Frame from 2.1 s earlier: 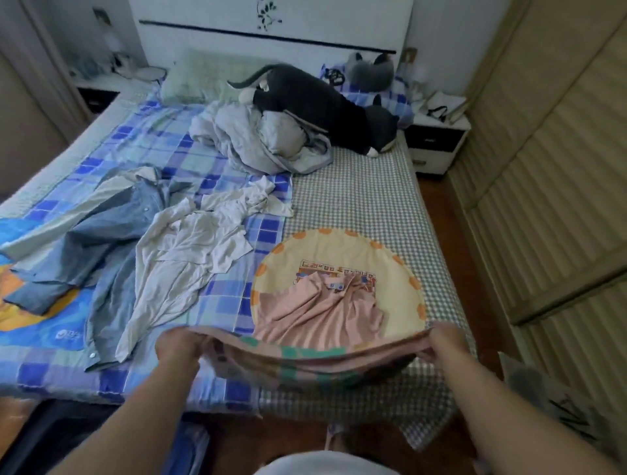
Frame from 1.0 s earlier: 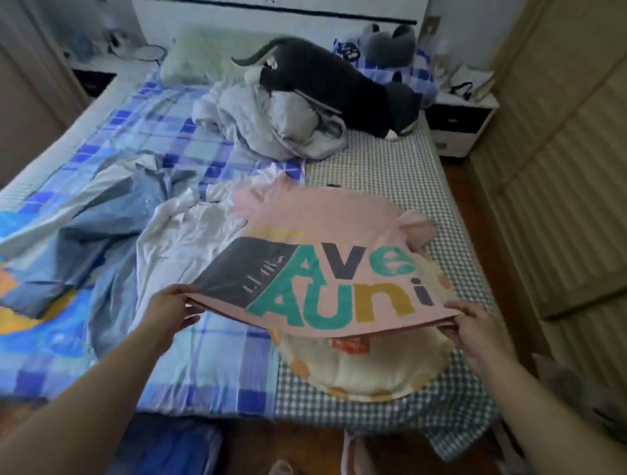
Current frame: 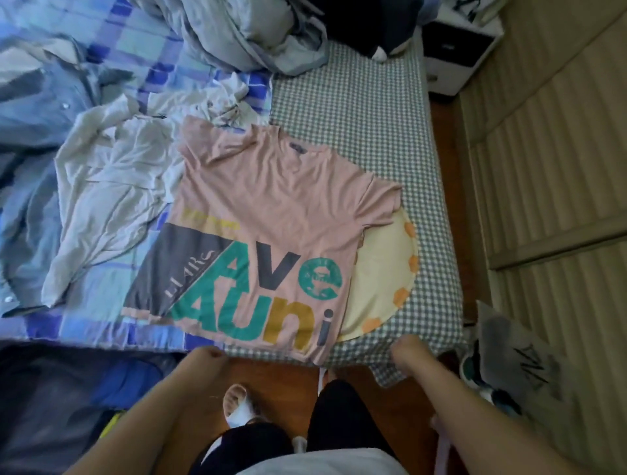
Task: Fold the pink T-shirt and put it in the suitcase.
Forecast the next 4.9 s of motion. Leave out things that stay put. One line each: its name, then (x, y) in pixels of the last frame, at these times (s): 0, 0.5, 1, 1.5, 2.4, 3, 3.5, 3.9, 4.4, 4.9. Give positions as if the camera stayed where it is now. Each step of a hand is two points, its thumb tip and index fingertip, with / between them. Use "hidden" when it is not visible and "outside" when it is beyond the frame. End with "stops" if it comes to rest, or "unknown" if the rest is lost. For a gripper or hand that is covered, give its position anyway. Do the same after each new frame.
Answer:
pink printed T-shirt: (266, 235) (274, 232) (274, 238) (279, 238) (283, 234) (281, 238) (264, 240) (281, 232) (274, 233) (260, 245)
left hand: (225, 355)/(231, 361) (315, 361)/(318, 358) (336, 364)/(340, 363) (339, 364)/(335, 366) (339, 370)/(329, 364) (344, 377)/(343, 380) (388, 236)/(386, 229) (393, 246)/(393, 243) (356, 217)/(356, 220) (359, 231)/(356, 234)
right hand: (397, 346)/(395, 351) (389, 238)/(388, 236) (388, 214)/(387, 210) (391, 227)/(391, 227) (404, 196)/(401, 197) (398, 222)/(398, 220) (393, 203)/(395, 206) (399, 198)/(400, 202) (364, 150)/(364, 158) (362, 179)/(361, 173)

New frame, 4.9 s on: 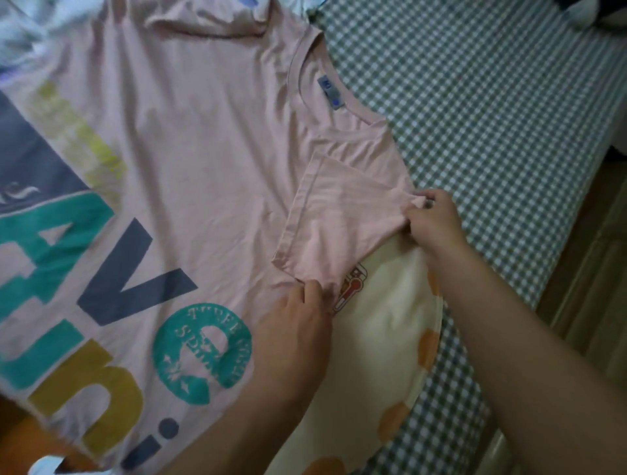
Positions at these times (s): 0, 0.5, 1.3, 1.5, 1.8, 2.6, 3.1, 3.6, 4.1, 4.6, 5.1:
pink printed T-shirt: (176, 215) (189, 208) (188, 222) (188, 220) (165, 229) (149, 184) (194, 228) (192, 240) (209, 225) (214, 213) (224, 223)
left hand: (331, 302)/(320, 305) (305, 373)/(297, 363) outside/(170, 465) outside outside (26, 371)/(41, 392) outside (245, 313)/(246, 288) (279, 221)/(276, 217) (274, 207)/(274, 197) (305, 218)/(308, 222)
right hand: (407, 206)/(413, 195) (387, 203)/(387, 164) (456, 285)/(456, 276) (438, 262)/(451, 256) (450, 239)/(442, 240) (356, 154)/(356, 147) (408, 182)/(415, 180) (404, 184)/(407, 166) (370, 153)/(372, 149) (400, 216)/(404, 215) (401, 220)/(405, 210)

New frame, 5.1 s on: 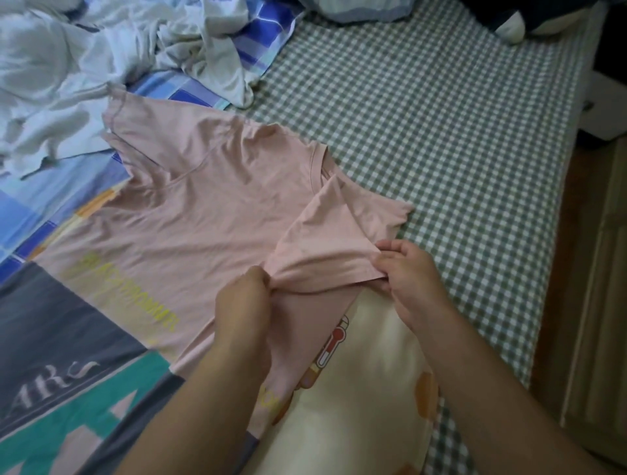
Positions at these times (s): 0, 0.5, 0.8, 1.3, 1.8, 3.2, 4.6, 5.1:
pink printed T-shirt: (186, 299) (176, 300) (174, 297) (183, 298) (183, 292) (191, 288) (178, 267) (163, 247)
left hand: (267, 278)/(271, 282) (258, 291)/(253, 277) (247, 274)/(244, 281) (283, 262)/(273, 254) (264, 248)/(254, 271) (315, 278)/(305, 238) (96, 154)/(98, 160) (82, 138)/(80, 135)
right hand: (373, 258)/(374, 247) (334, 188)/(336, 193) (316, 172)/(319, 177) (363, 229)/(367, 226) (318, 178)/(325, 185) (382, 213)/(389, 208) (142, 114)/(150, 109) (167, 55)/(149, 44)

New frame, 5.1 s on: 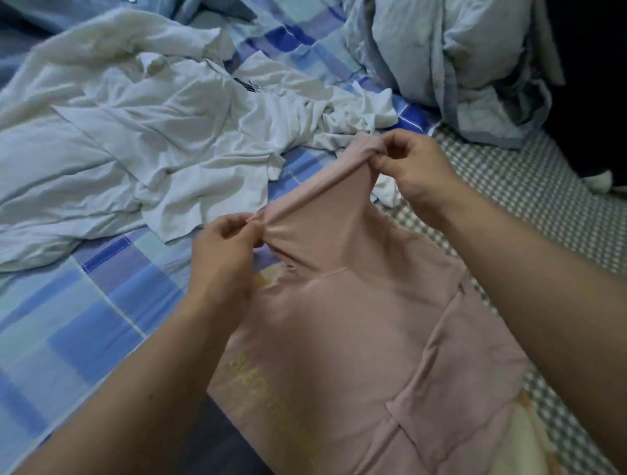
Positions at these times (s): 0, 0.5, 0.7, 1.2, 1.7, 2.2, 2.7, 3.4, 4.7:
pink printed T-shirt: (333, 372) (326, 436) (304, 455) outside outside outside outside (401, 428) (409, 433)
left hand: (261, 223)/(261, 219) (231, 378)/(224, 339) (134, 436)/(116, 395) outside outside outside (422, 424)/(410, 368) (468, 271)/(468, 271) (472, 261)/(465, 255)
right hand: (369, 162)/(367, 153) (420, 336)/(420, 326) (369, 310)/(367, 314) (505, 279)/(488, 274) (507, 370)/(503, 353) (509, 421)/(498, 404) (543, 474)/(565, 463) (487, 470)/(500, 441) outside/(545, 466)

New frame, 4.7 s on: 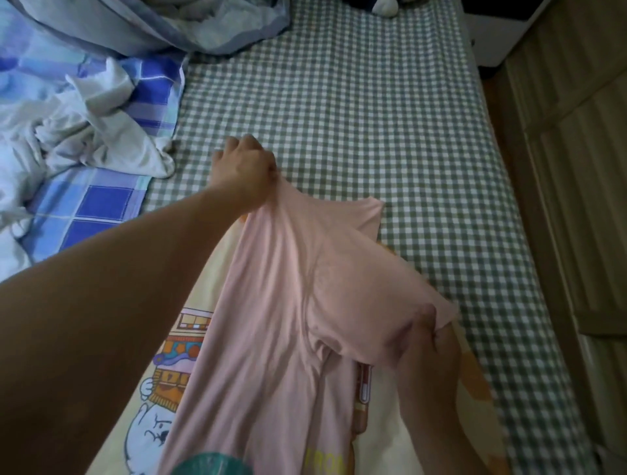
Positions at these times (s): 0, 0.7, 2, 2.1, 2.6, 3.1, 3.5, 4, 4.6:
pink printed T-shirt: (279, 357) (266, 388) (278, 406) (281, 407) (273, 402) (300, 374) (289, 385) (259, 458) outside
left hand: (272, 170)/(271, 167) (369, 398)/(351, 346) (253, 347)/(257, 348) (260, 348)/(258, 345) (267, 348)/(258, 338) (301, 306)/(275, 273) (322, 332)/(296, 291) outside/(180, 473) outside
right hand: (429, 296)/(408, 299) (405, 304)/(396, 290) (254, 251)/(261, 243) (244, 262)/(255, 258) (267, 229)/(261, 204) (268, 192)/(286, 175) (290, 212)/(309, 198) (267, 273)/(289, 256) (252, 380)/(228, 333)

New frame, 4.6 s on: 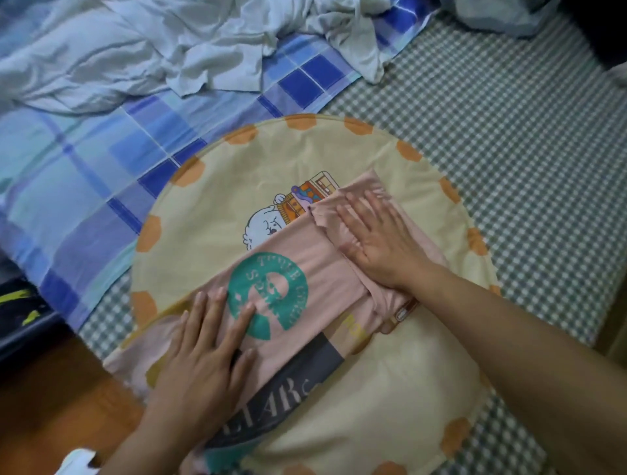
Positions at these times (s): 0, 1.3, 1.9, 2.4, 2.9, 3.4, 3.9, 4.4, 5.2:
pink printed T-shirt: (289, 313) (260, 353) (298, 331) (301, 358) (303, 361) (304, 352) (304, 355) (326, 290) (327, 292)
left hand: (249, 350)/(245, 306) (88, 414)/(83, 423) (192, 324)/(189, 315) (181, 415)/(163, 441) (235, 339)/(231, 348) (183, 465)/(253, 416) (212, 462)/(257, 425) (288, 235)/(272, 217) (308, 280)/(297, 243)
right hand: (341, 247)/(341, 211) outside (329, 448)/(317, 450) outside (360, 404)/(360, 402) outside/(328, 416) outside/(327, 414) (389, 304)/(385, 302) (354, 286)/(385, 266)

